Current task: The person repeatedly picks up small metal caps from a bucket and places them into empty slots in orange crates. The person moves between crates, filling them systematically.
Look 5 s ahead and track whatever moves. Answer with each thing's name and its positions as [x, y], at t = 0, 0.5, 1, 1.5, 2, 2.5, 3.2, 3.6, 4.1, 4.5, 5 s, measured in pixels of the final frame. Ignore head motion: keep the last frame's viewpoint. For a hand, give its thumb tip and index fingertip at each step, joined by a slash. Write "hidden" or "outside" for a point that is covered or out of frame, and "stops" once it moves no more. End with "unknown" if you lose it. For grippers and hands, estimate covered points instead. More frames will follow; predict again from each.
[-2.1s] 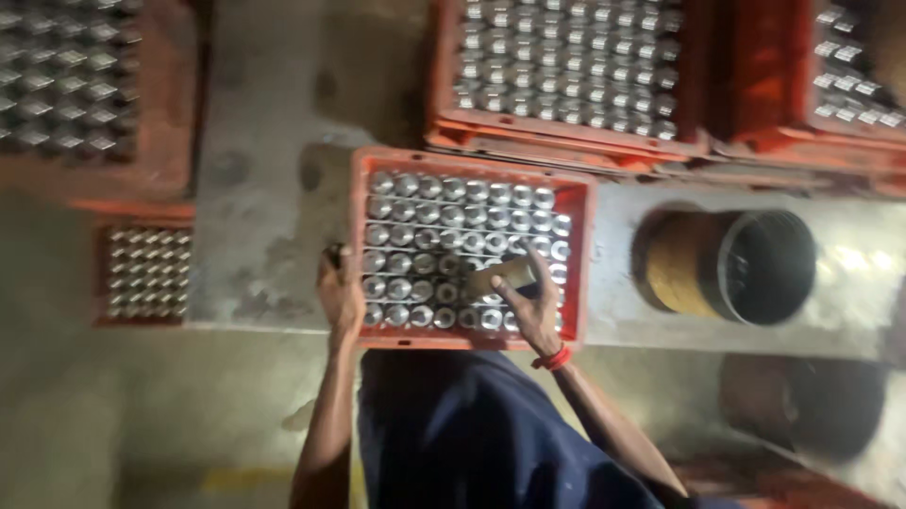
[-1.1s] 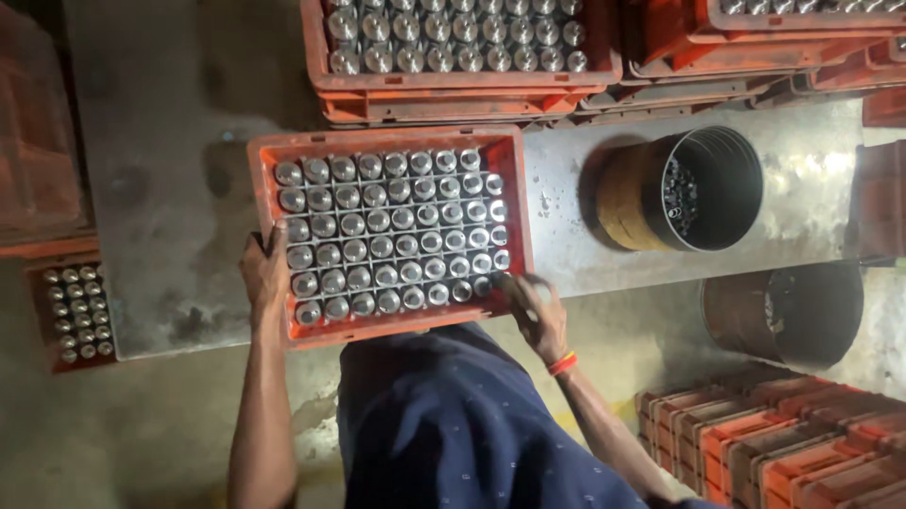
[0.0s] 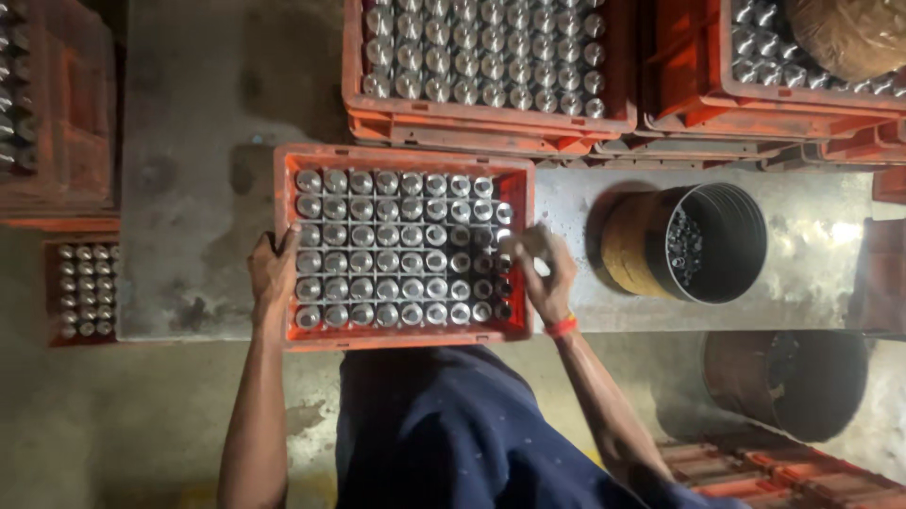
beige cylindrical tapping tool: [527, 247] [524, 228] [523, 204] [473, 176] [448, 208] [461, 232] [491, 244] [456, 292] [451, 318] [482, 312] [447, 266]
left hand: [296, 224]/[286, 242] [296, 226]/[286, 243] [299, 230]/[289, 247] [305, 229]/[293, 247] [313, 228]/[301, 247] [312, 226]/[298, 239] [311, 222]/[297, 233] [310, 221]/[298, 235] [310, 221]/[297, 236] [314, 221]/[298, 232] [319, 265]/[285, 256]
right hand: [520, 251]/[528, 233] [514, 226]/[526, 202] [513, 207]/[528, 172] [463, 195]/[467, 156] [442, 225]/[437, 184] [459, 236]/[459, 212] [484, 263]/[492, 235] [457, 317]/[448, 278] [461, 345]/[450, 313] [479, 323]/[499, 304] [440, 279]/[453, 256]

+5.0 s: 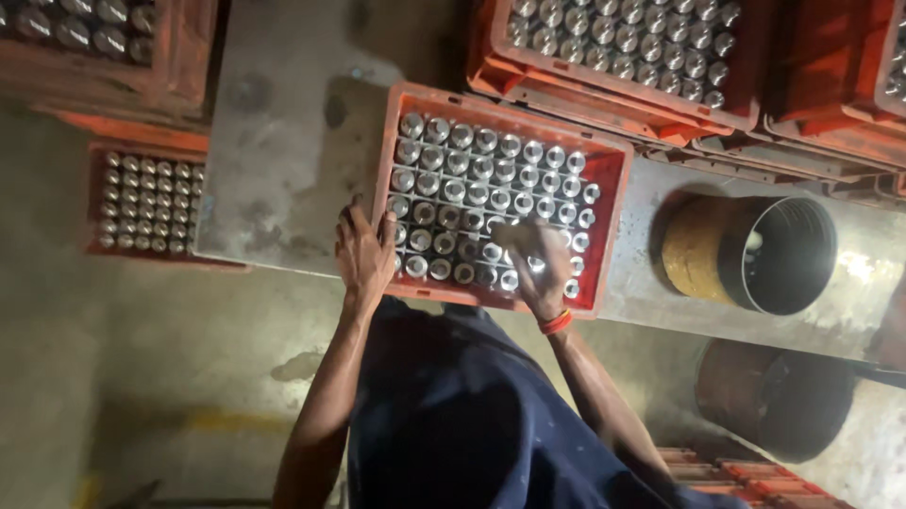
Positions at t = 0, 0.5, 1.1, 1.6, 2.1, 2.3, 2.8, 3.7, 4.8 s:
beige cylindrical tapping tool: [521, 238] [494, 262] [532, 195] [535, 169] [538, 146] [509, 129] [482, 132] [484, 160] [478, 219]
right hand: [511, 249]/[530, 228] [490, 271]/[504, 247] [524, 205]/[552, 183] [529, 178]/[557, 149] [530, 154]/[553, 122] [496, 150]/[506, 111] [473, 150]/[485, 110] [476, 166]/[492, 132] [471, 227]/[494, 200]

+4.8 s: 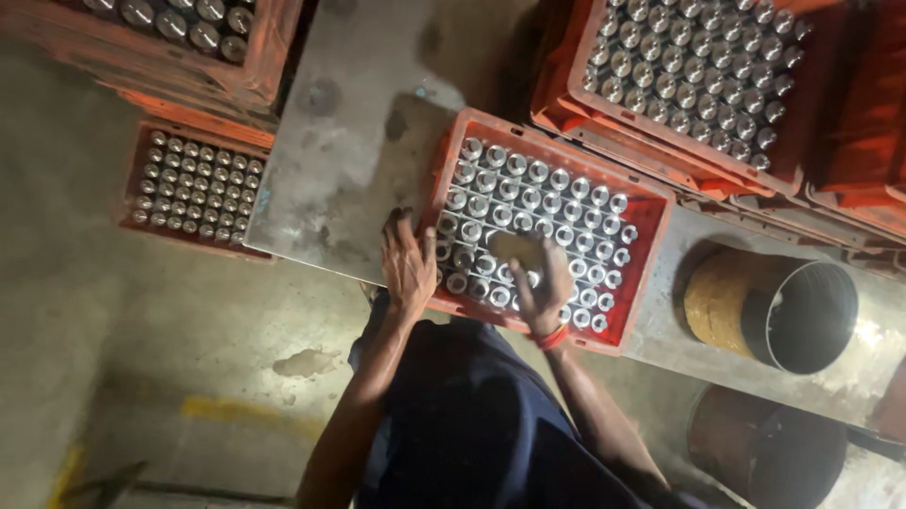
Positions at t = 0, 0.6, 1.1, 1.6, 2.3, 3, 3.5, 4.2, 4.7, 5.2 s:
beige cylindrical tapping tool: [520, 249] [502, 271] [488, 277] [497, 283] [469, 253] [518, 169] [491, 156] [527, 133] [507, 176] [481, 228]
left hand: [430, 228]/[405, 209] [430, 230]/[410, 211] [427, 231]/[410, 213] [408, 224]/[406, 221] [410, 228]/[409, 224] [417, 244]/[422, 220] [417, 242]/[412, 226] [420, 244]/[408, 224] [414, 248]/[406, 225] [419, 243]/[400, 226]
right hand: [510, 255]/[539, 233] [509, 283]/[510, 255] [475, 287]/[494, 266] [493, 297]/[513, 280] [460, 271]/[463, 237] [508, 178]/[534, 152] [476, 167]/[492, 133] [523, 134]/[552, 102] [497, 189]/[517, 162] [465, 243]/[474, 214]

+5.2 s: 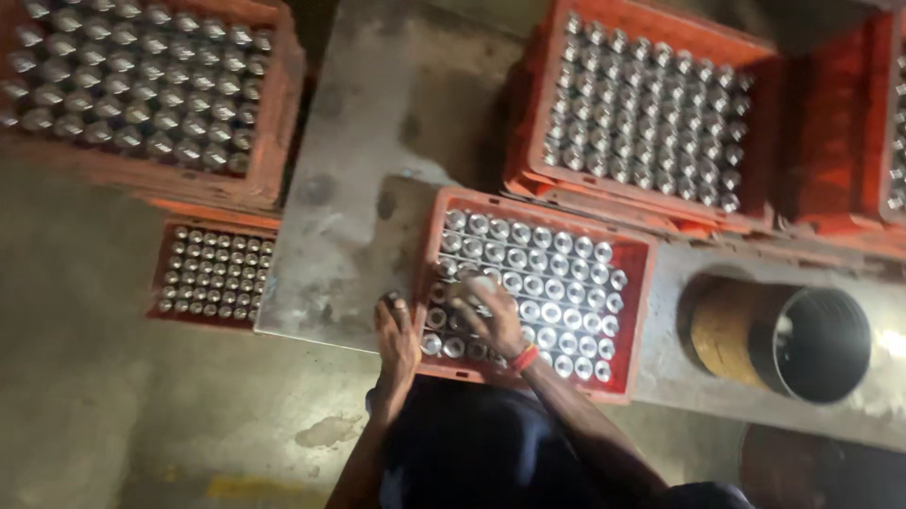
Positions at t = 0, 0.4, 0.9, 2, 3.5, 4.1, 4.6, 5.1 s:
beige cylindrical tapping tool: [474, 291] [566, 379] [632, 280] outside hidden hidden hidden hidden
left hand: [420, 308]/[401, 294] [381, 304]/[376, 299] [360, 295]/[348, 291] [351, 279]/[329, 276] [460, 206]/[448, 179] [451, 235]/[454, 210] [451, 236]/[442, 211] [454, 255]/[439, 228]
right hand: [461, 306]/[466, 279] [557, 393]/[566, 368] [615, 280]/[639, 259] outside [462, 212]/[461, 199] [469, 249]/[476, 218] [459, 240]/[458, 228] [465, 251]/[483, 230]

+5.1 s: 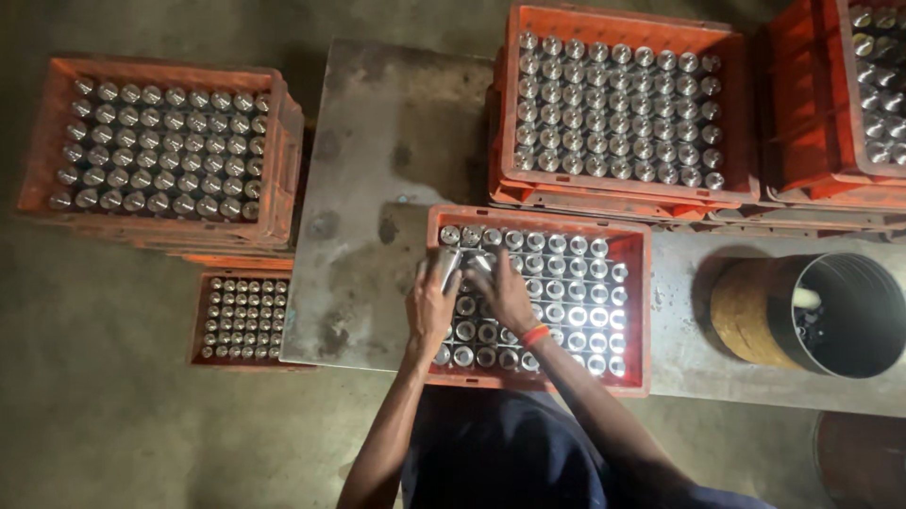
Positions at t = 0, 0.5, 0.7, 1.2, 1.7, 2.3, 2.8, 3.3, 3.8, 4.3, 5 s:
shiny metal cylinder: hidden [443, 278] [423, 283] [442, 285] stops
shiny metal cylinder: hidden [472, 280] [492, 286] [472, 284] stops
left hand: [459, 272]/[442, 248] [450, 277]/[440, 255] [447, 282]/[437, 271] [448, 306]/[452, 284] [447, 301]/[438, 272] [455, 305]/[438, 288] [454, 325]/[447, 302] [451, 328]/[438, 310] [457, 344]/[440, 322] [437, 359]/[442, 345] [451, 368]/[454, 352]
right hand: [470, 267]/[485, 245] [466, 288]/[461, 277] [506, 276]/[506, 266] [479, 313]/[474, 284] [463, 314]/[465, 300] [470, 311]/[468, 303] [464, 340]/[479, 311] [465, 342]/[460, 327] [469, 360]/[484, 324] [461, 372]/[455, 345] [475, 379]/[471, 348]

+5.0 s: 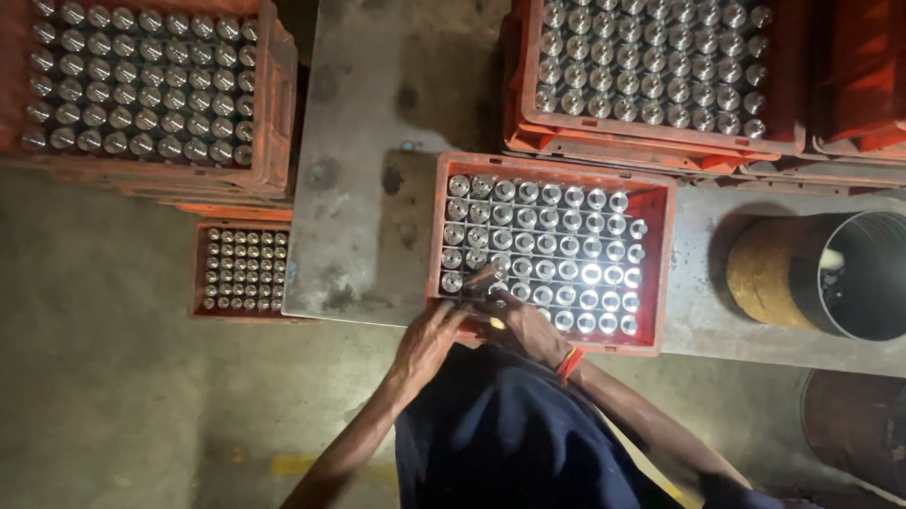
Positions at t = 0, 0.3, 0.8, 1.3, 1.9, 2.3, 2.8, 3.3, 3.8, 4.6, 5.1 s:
shiny metal cylinder: [483, 277] [484, 278] [474, 295] hidden hidden hidden hidden hidden hidden hidden hidden
shiny metal cylinder: [503, 215] [503, 215] [503, 215] [500, 214] [496, 214] [495, 214] [488, 226] [495, 216] stops
left hand: [458, 323]/[461, 308] [434, 260]/[415, 244] [446, 253]/[432, 252] [509, 192]/[494, 170] [499, 212]/[500, 182] [509, 217]/[493, 205] [499, 240]/[496, 211] [506, 244]/[490, 231] [499, 263]/[498, 237] [485, 254]/[479, 253] [497, 276]/[480, 260]
right hand: [483, 335]/[479, 303] [496, 281]/[500, 270] [519, 294]/[509, 268] [519, 201]/[516, 179] [525, 220]/[530, 192] [516, 224]/[520, 215] [511, 243]/[530, 211] [523, 252]/[517, 237] [521, 275]/[532, 248] [522, 280]/[522, 260] [540, 274]/[546, 264]

